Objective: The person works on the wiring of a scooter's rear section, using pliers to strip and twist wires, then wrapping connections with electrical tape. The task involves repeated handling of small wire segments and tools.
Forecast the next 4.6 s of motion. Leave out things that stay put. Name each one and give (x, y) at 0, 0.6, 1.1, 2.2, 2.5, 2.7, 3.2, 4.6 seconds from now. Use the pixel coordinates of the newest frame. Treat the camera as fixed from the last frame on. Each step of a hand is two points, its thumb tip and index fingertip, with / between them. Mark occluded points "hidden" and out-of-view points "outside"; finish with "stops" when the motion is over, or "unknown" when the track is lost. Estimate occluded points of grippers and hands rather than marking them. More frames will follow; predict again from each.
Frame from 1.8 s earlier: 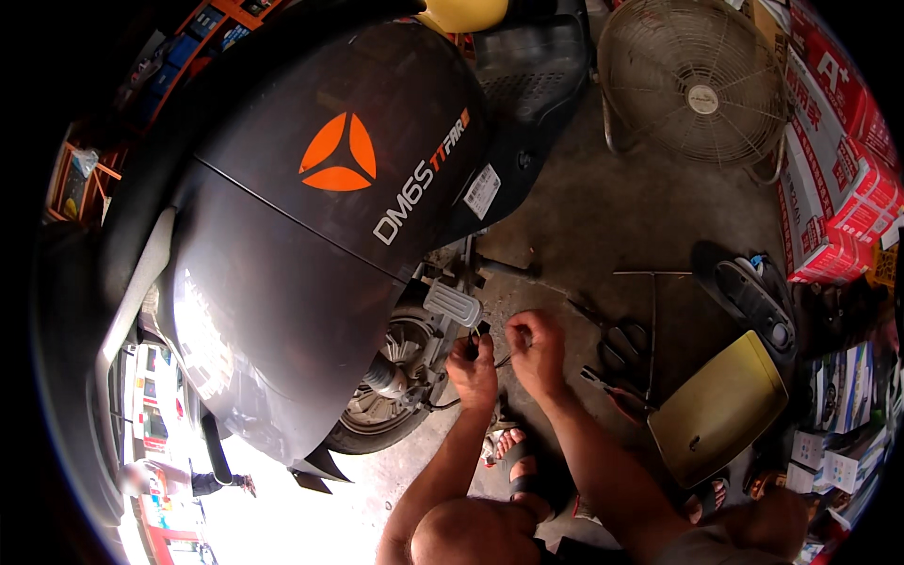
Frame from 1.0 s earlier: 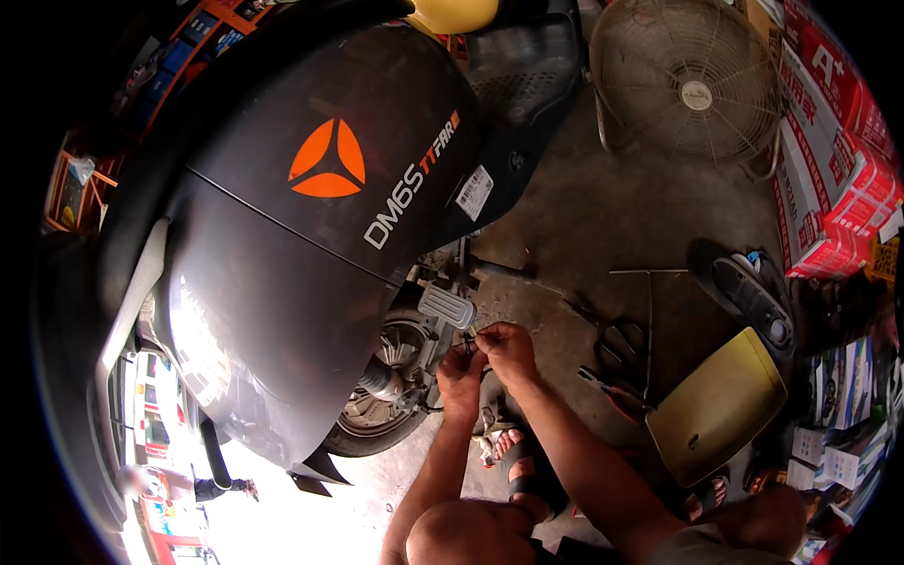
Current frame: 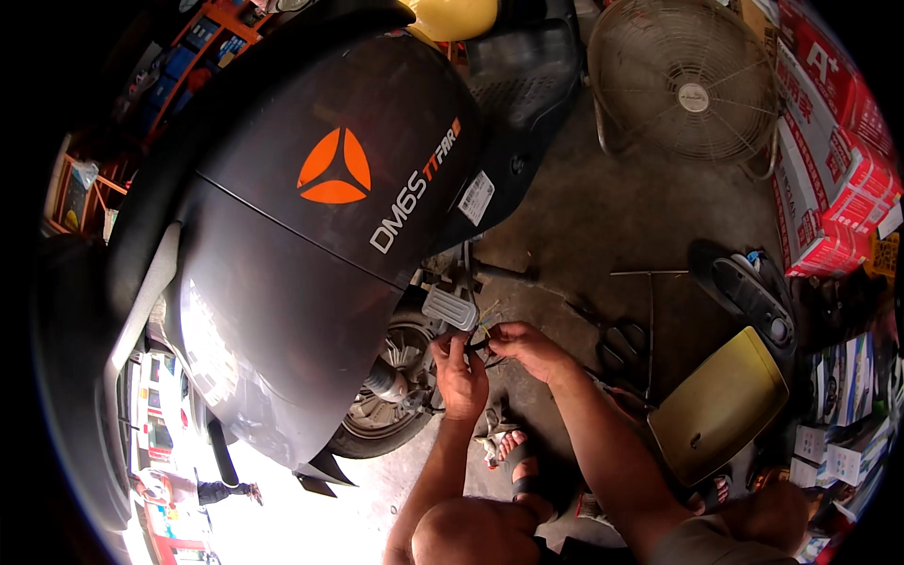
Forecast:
left hand: (469, 354)/(466, 334) (474, 354)/(475, 344) (479, 346)/(476, 344) (483, 340)/(486, 342) (493, 335)/(491, 344) (490, 336)/(486, 343) (486, 345)/(486, 343) (474, 356)/(483, 344)
right hand: (491, 344)/(483, 341) (488, 351)/(484, 342) (483, 351)/(497, 338) (497, 324)/(494, 328) (493, 326)/(494, 328) (496, 328)/(499, 331) (497, 340)/(497, 336) (486, 344)/(491, 335)

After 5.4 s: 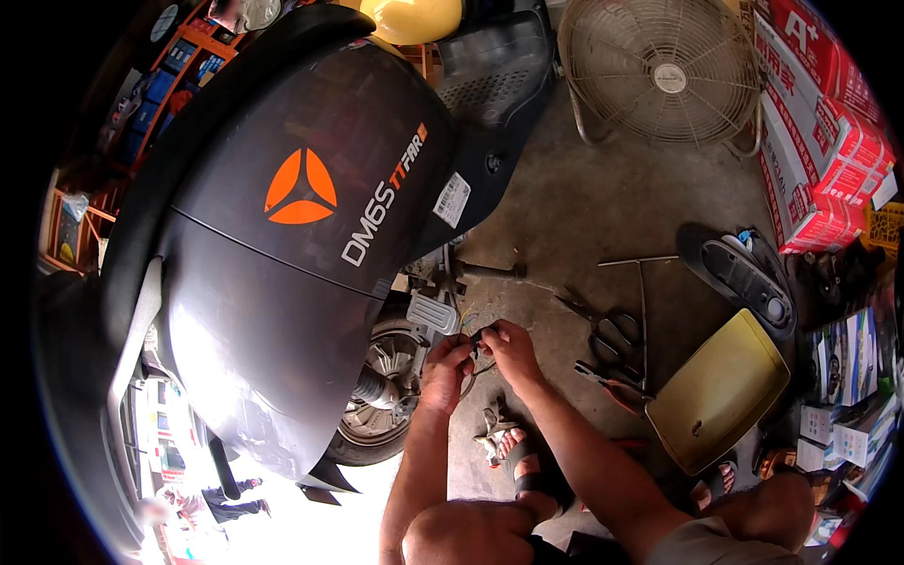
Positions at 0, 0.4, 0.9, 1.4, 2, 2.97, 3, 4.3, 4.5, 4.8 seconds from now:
black electrical tape roll: (477, 340) (481, 339) (460, 338) (460, 340) (464, 352) stops
left hand: (468, 346)/(469, 339) (477, 336)/(478, 344) (473, 338)/(468, 345) (469, 340)/(463, 345) (473, 358)/(467, 342) (460, 365)/(471, 349) (460, 364)/(471, 349) (477, 347)/(469, 348) stops
right hand: (486, 333)/(482, 342) (488, 336)/(482, 342) (488, 345)/(483, 353) (502, 336)/(501, 330) (474, 344)/(477, 344) (470, 361)/(480, 346) (470, 361)/(480, 346) (487, 350)/(490, 355) (493, 348)/(494, 345) (482, 349)/(481, 348)

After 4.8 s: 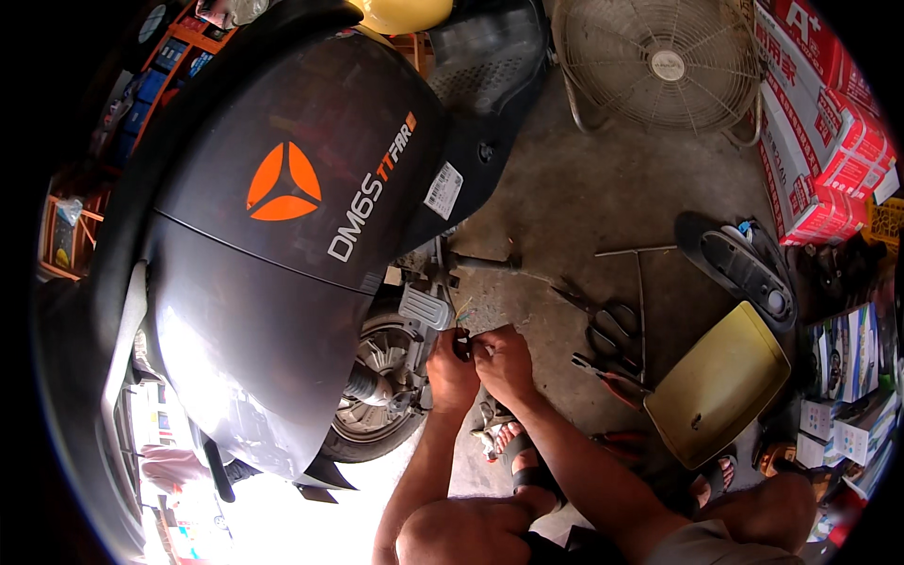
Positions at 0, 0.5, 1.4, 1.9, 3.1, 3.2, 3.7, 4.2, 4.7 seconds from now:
left hand: (471, 345)/(464, 336) (461, 362)/(461, 345) (449, 358)/(463, 348) (466, 342)/(476, 346) (472, 358)/(458, 341) (472, 358)/(458, 340) (480, 366)/(466, 340) stops

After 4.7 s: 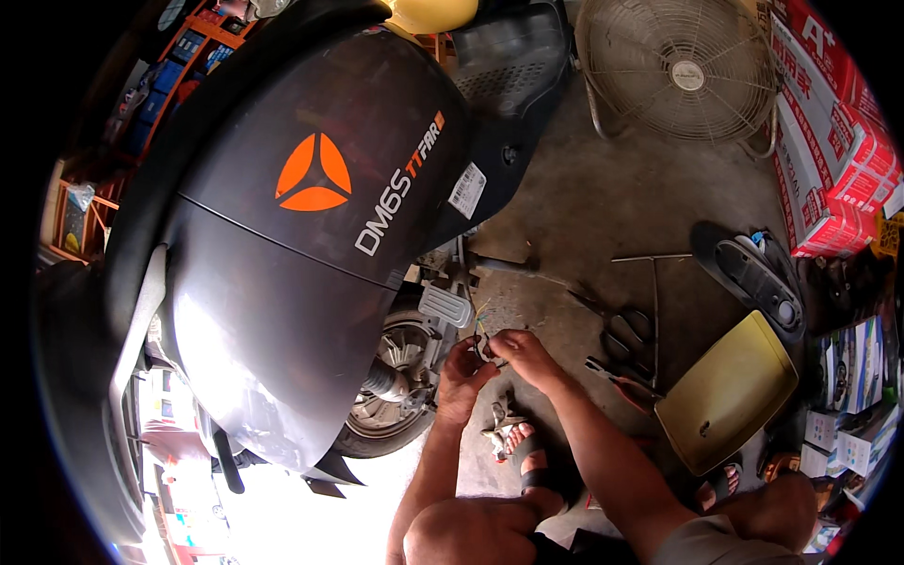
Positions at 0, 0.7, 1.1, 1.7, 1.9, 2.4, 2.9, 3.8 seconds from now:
black electrical tape roll: (486, 349) (484, 345) (466, 343) (474, 343) (475, 343) (483, 345) (484, 348) hidden
left hand: (494, 368)/(479, 340) (478, 346)/(478, 343) (469, 342)/(467, 341) (468, 332)/(475, 338) (468, 332)/(476, 338) (481, 330)/(488, 336) (484, 327)/(490, 335) (466, 348)/(470, 350)
right hand: (487, 344)/(487, 352) (485, 342)/(490, 341) (479, 335)/(483, 338) (484, 337)/(478, 342) (482, 342)/(480, 344) (484, 346)/(488, 351) (491, 357)/(492, 355) (492, 340)/(492, 335)

